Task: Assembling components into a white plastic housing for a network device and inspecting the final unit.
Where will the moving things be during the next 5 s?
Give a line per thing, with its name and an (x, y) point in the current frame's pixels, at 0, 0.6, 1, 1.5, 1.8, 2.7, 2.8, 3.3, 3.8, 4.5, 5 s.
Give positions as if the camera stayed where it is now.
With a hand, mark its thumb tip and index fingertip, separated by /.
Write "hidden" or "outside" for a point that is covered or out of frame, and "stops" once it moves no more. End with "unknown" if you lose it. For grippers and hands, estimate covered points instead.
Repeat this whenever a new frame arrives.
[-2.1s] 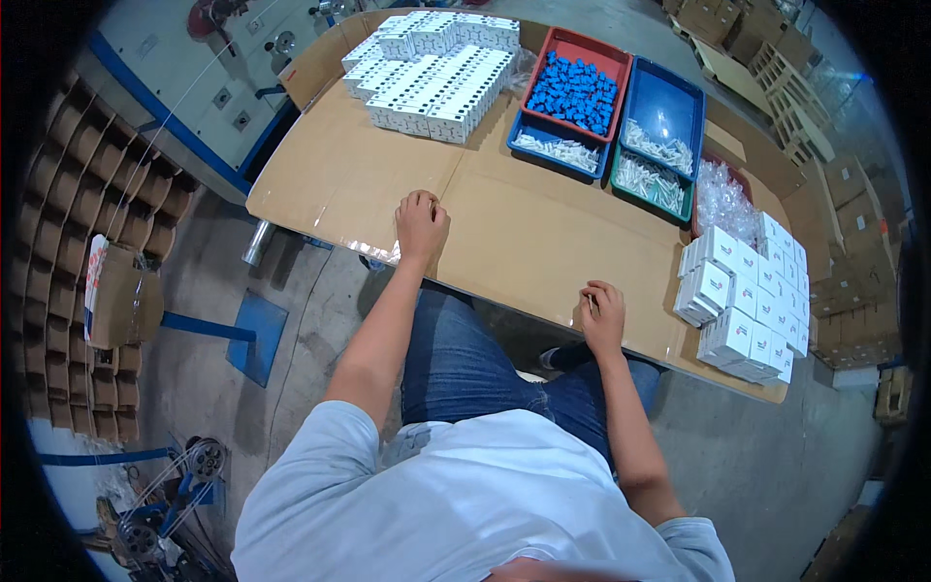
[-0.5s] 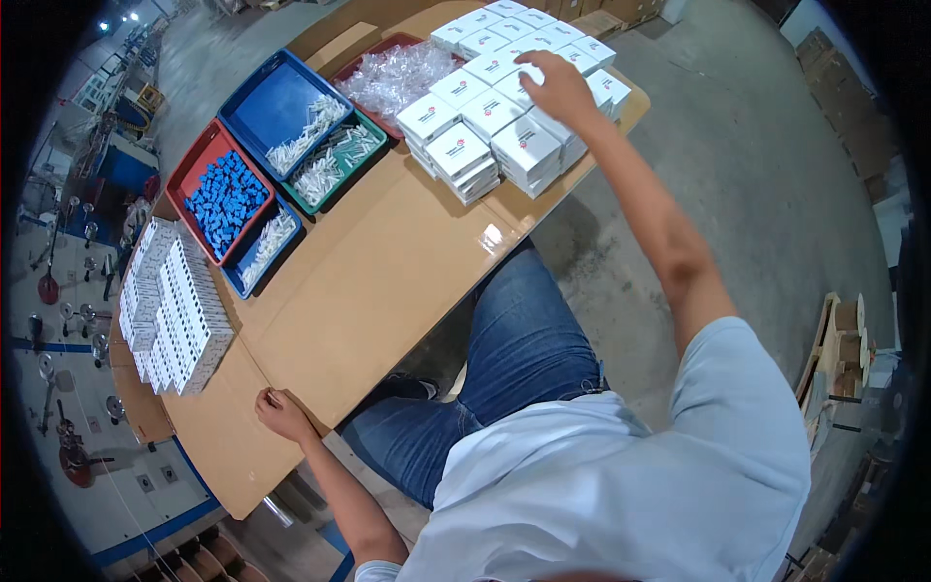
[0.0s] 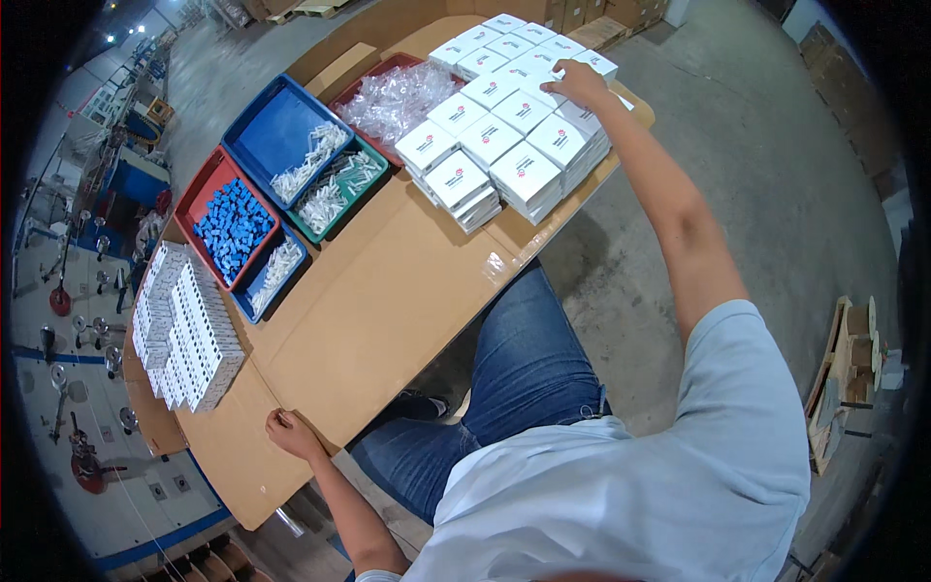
white square plastic device housing with logo: (547, 87) (549, 78) (526, 88) (398, 292) (388, 312) (378, 394) (377, 396) (375, 406) (371, 399) (354, 400) (355, 397)
left hand: (283, 414)/(278, 411) (283, 413)/(279, 411) (284, 412)/(279, 410) (286, 412)/(279, 410) (286, 411)/(279, 409) (346, 405)/(363, 375) (343, 409)/(360, 378) (352, 406)/(375, 383) (344, 405)/(371, 382) (346, 406)/(351, 377) (354, 402)/(346, 375)
right hand: (540, 89)/(556, 71) (539, 78)/(548, 55) (516, 85)/(525, 61) (391, 302)/(385, 264) (381, 324)/(371, 286) (370, 395)/(357, 379) (370, 389)/(357, 375) (377, 399)/(360, 396) (373, 418)/(353, 396) (366, 432)/(333, 393) (369, 430)/(333, 389)

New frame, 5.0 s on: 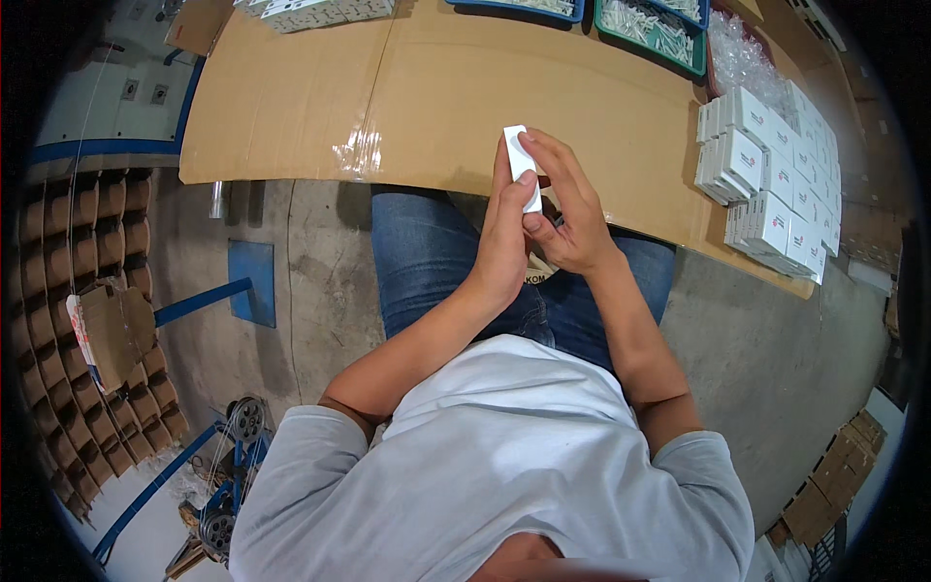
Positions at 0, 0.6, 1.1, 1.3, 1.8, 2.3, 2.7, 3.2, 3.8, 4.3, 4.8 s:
white square plastic device housing with logo: (522, 170) (539, 174) (539, 179) (538, 178) (535, 180) (530, 178) (525, 192) (554, 167) stops
left hand: (528, 176)/(518, 139) (538, 182)/(522, 143) (539, 187)/(524, 146) (539, 186)/(524, 147) (535, 188)/(525, 150) (529, 186)/(523, 154) (539, 214)/(505, 130) (503, 143)/(552, 150) (552, 155)/(577, 167) (560, 157)/(579, 161) (552, 160)/(575, 161)
right hand: (521, 219)/(524, 139) (541, 222)/(543, 142) (545, 221)/(545, 147) (546, 221)/(546, 147) (546, 223)/(543, 149) (540, 222)/(536, 148) (574, 185)/(544, 129) (540, 204)/(555, 134) (545, 203)/(560, 139) (565, 202)/(563, 141) (568, 203)/(558, 146)

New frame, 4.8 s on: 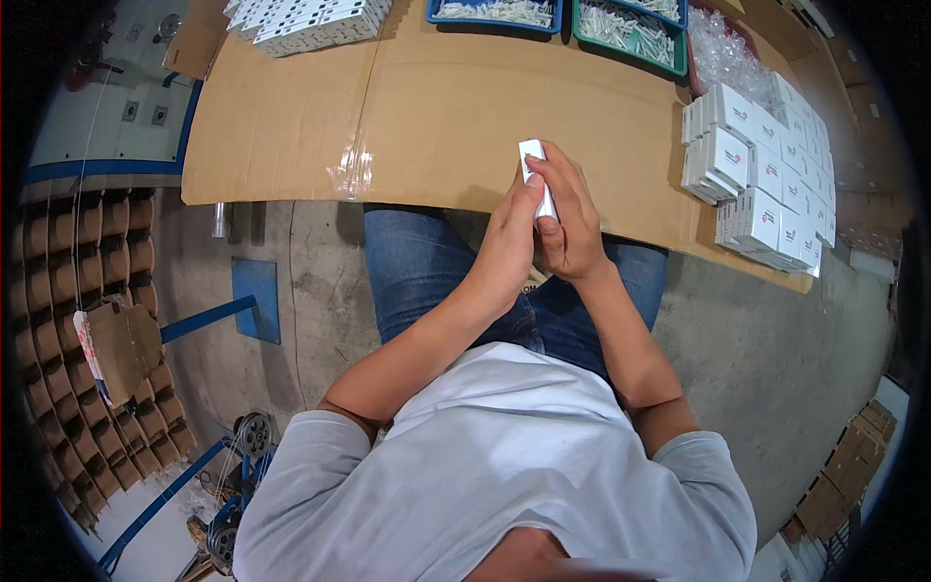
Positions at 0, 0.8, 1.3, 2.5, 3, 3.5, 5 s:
left hand: (528, 175)/(554, 173) (516, 176)/(545, 175) (506, 167)/(545, 180) (523, 176)/(533, 169) (529, 170)/(533, 161) (542, 186)/(514, 146) (565, 208)/(499, 136)
right hand: (544, 216)/(534, 160) (540, 209)/(528, 160) (566, 193)/(534, 138) (562, 210)/(530, 157) (579, 202)/(536, 156) (547, 200)/(537, 154) (585, 185)/(550, 149)

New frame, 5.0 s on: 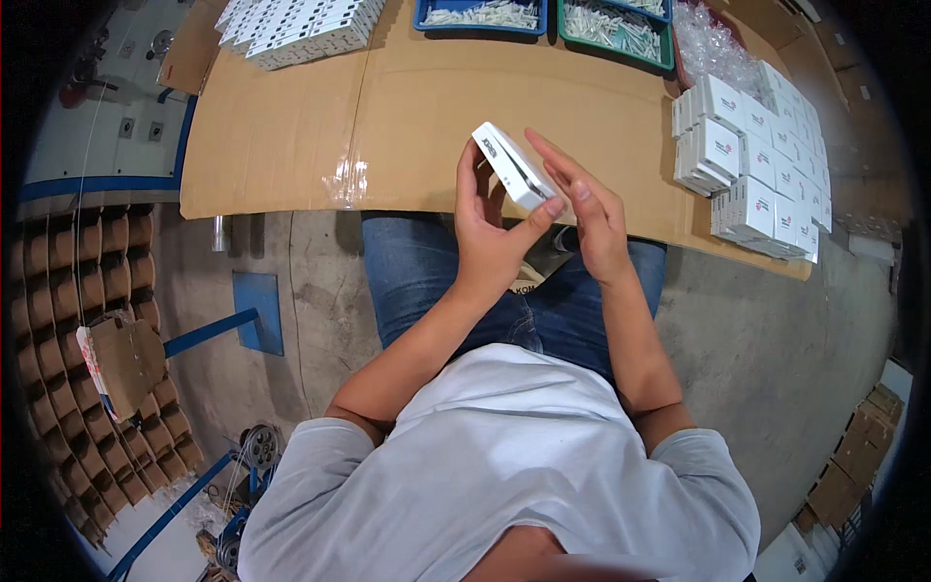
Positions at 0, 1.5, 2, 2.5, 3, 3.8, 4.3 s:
white square plastic device housing with logo: (515, 167) (524, 190) (538, 185) (537, 184) (535, 187) (533, 188) (522, 172)
left hand: (558, 204)/(490, 136) (546, 253)/(517, 139) (517, 171)/(550, 179) (533, 183)/(560, 189) (530, 181)/(560, 190) (521, 175)/(553, 181) (474, 152)/(526, 156)
right hand: (577, 179)/(540, 146) (526, 211)/(528, 148) (528, 214)/(528, 154) (545, 211)/(533, 161) (552, 208)/(531, 169) (562, 194)/(530, 162) (587, 185)/(551, 141)

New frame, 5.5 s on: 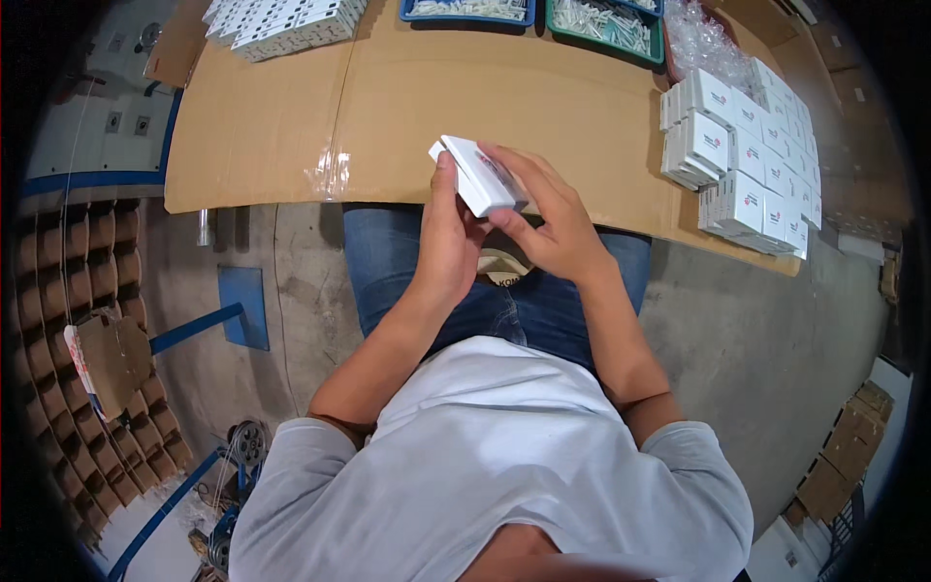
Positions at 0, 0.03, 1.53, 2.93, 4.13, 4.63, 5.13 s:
white square plastic device housing with logo: (479, 176) (478, 176) (477, 178) (518, 124) (559, 70) (518, 53) (565, 78)
left hand: (435, 156)/(485, 155) (434, 157)/(482, 156) (452, 166)/(493, 167) (506, 134)/(485, 76) (561, 81)/(484, 31) (482, 54)/(439, 19) (600, 120)/(471, 27)
right hand: (488, 219)/(490, 157) (487, 220)/(490, 155) (497, 197)/(490, 155) (574, 125)/(530, 79) (706, 46)/(618, 11) (647, 62)/(617, 22) (646, 86)/(624, 23)

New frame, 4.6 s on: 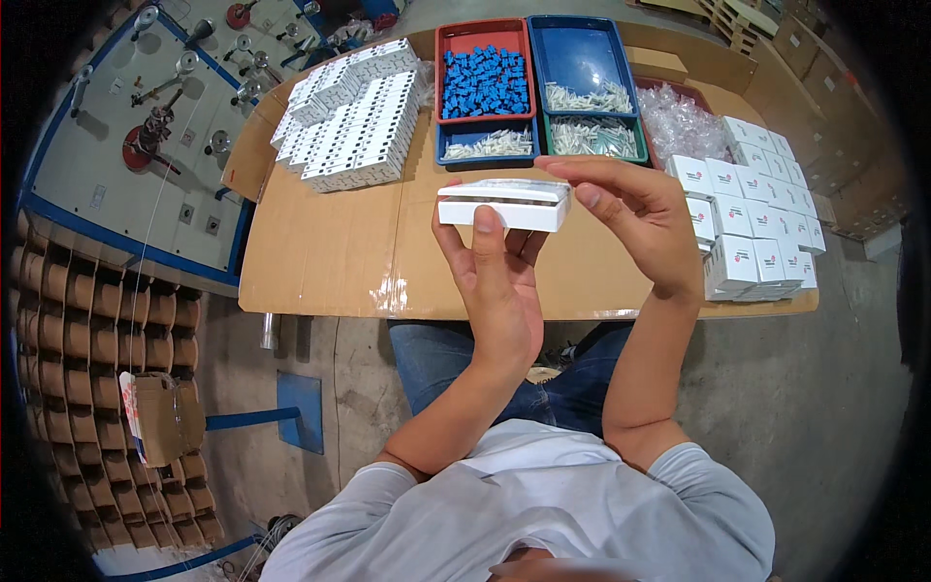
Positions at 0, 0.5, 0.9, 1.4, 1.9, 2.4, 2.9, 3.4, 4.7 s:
white square plastic device housing with logo: (503, 205) (529, 218) (539, 226) (539, 237) (525, 217) (522, 221) (524, 220) (513, 219) (509, 201)
left hand: (480, 212)/(458, 184) (555, 238)/(476, 192) (588, 265)/(479, 192) (588, 278)/(487, 200) (524, 232)/(494, 195) (538, 248)/(488, 192) (532, 235)/(497, 200) (507, 226)/(490, 202) (447, 216)/(544, 207)
right hand: (581, 188)/(559, 166) (572, 209)/(553, 172) (584, 262)/(558, 202) (587, 281)/(550, 232) (578, 246)/(554, 180) (563, 252)/(541, 196) (563, 227)/(538, 192) (549, 212)/(527, 194) (565, 207)/(557, 168)

